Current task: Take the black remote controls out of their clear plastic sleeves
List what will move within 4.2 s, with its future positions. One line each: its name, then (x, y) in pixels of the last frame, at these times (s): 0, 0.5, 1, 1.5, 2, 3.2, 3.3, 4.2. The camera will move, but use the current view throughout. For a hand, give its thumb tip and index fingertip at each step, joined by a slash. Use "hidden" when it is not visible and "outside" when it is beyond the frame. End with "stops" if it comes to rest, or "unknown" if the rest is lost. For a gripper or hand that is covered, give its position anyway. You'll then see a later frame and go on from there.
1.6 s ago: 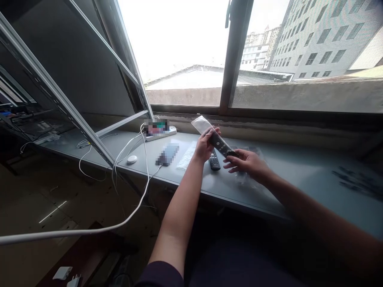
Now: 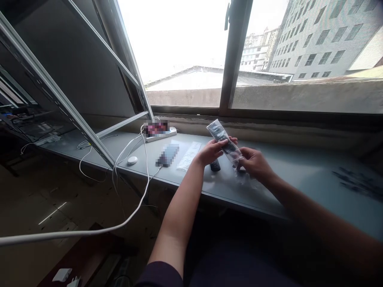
black remote control: (226, 145) (221, 147) (212, 141) (216, 143) (219, 144) (229, 150) (231, 151) (225, 163)
clear plastic sleeve: (224, 141) (222, 148) (217, 144) (218, 145) (219, 143) (229, 148) (230, 149) (227, 165)
left hand: (229, 140)/(232, 138) (213, 131)/(218, 131) (205, 131)/(209, 128) (212, 133)/(216, 129) (211, 132)/(217, 126) (222, 134)/(228, 135) (213, 132)/(219, 132) (213, 137)/(215, 139)
right hand: (229, 154)/(232, 157) (228, 155)/(231, 158) (231, 153)/(233, 158) (237, 146)/(230, 148) (226, 162)/(221, 166) (230, 154)/(234, 138) (232, 153)/(228, 143) (223, 164)/(220, 161)

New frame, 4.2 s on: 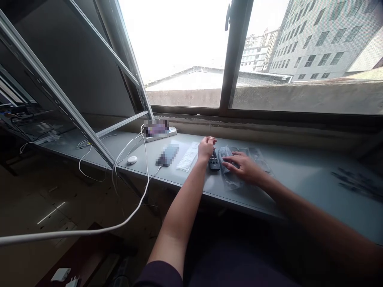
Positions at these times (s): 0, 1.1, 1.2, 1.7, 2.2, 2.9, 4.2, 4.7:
clear plastic sleeve: (188, 158) (188, 158) (188, 158) (184, 160) (225, 137) (214, 137) (220, 144) (221, 142)
left hand: (213, 137)/(215, 139) (210, 143)/(209, 142) (210, 142)/(204, 145) (209, 142)/(198, 141) (224, 139)/(221, 133) (207, 132)/(207, 127) (221, 135)/(221, 141) (224, 137)/(223, 139)
right hand: (223, 164)/(220, 161) (223, 165)/(221, 163) (223, 164)/(221, 163) (224, 164)/(221, 163) (227, 160)/(223, 154) (225, 162)/(221, 161) (232, 153)/(227, 149) (230, 156)/(224, 148)

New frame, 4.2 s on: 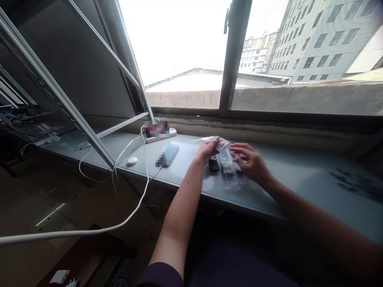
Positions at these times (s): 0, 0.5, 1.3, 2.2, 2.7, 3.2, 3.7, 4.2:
clear plastic sleeve: (219, 144) (219, 143) (218, 143) (219, 144) (218, 147) (218, 145) (218, 136) (215, 138)
left hand: (221, 136)/(221, 141) (224, 138)/(223, 140) (226, 139)/(222, 140) (217, 136)/(219, 138) (196, 138)/(200, 136) (193, 133)/(199, 135) (213, 130)/(213, 128) (214, 132)/(217, 133)
right hand: (232, 154)/(226, 150) (230, 157)/(224, 149) (227, 160)/(222, 149) (226, 161)/(221, 153) (226, 161)/(222, 157) (228, 158)/(224, 154) (256, 136)/(234, 135) (252, 138)/(231, 142)

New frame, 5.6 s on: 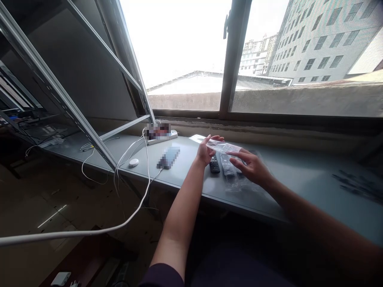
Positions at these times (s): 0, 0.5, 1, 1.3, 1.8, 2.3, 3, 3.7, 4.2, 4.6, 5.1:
black remote control: (214, 163) (214, 163) (214, 163) (215, 164) (213, 166) (219, 155) (243, 137) (248, 148) (244, 156) stops
clear plastic sleeve: (215, 145) (208, 143) (208, 143) (209, 144) (209, 143) (206, 141) (206, 142) (208, 143) stops
left hand: (211, 135)/(218, 135) (196, 139)/(201, 134) (195, 139)/(202, 133) (195, 139)/(202, 134) (196, 139)/(203, 134) (193, 139)/(198, 133) (193, 139)/(199, 134) (194, 139)/(201, 135) (193, 138)/(201, 134) (195, 137)/(203, 134) (196, 136)/(204, 134)
right hand: (229, 159)/(224, 154) (230, 159)/(226, 148) (220, 182)/(213, 173) (219, 182)/(214, 178) (217, 186)/(214, 184) (224, 163)/(224, 164) (250, 144)/(254, 139) (252, 144)/(240, 140) (247, 146)/(235, 145) (244, 147)/(235, 146) (242, 151)/(233, 149)

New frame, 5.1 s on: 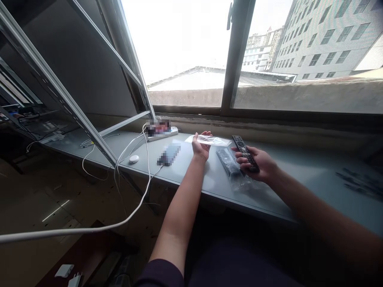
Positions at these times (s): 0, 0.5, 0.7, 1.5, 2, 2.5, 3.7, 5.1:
right hand: (243, 148)/(234, 145) (246, 144)/(241, 141) (245, 143)/(241, 141) (248, 144)/(238, 143) stops

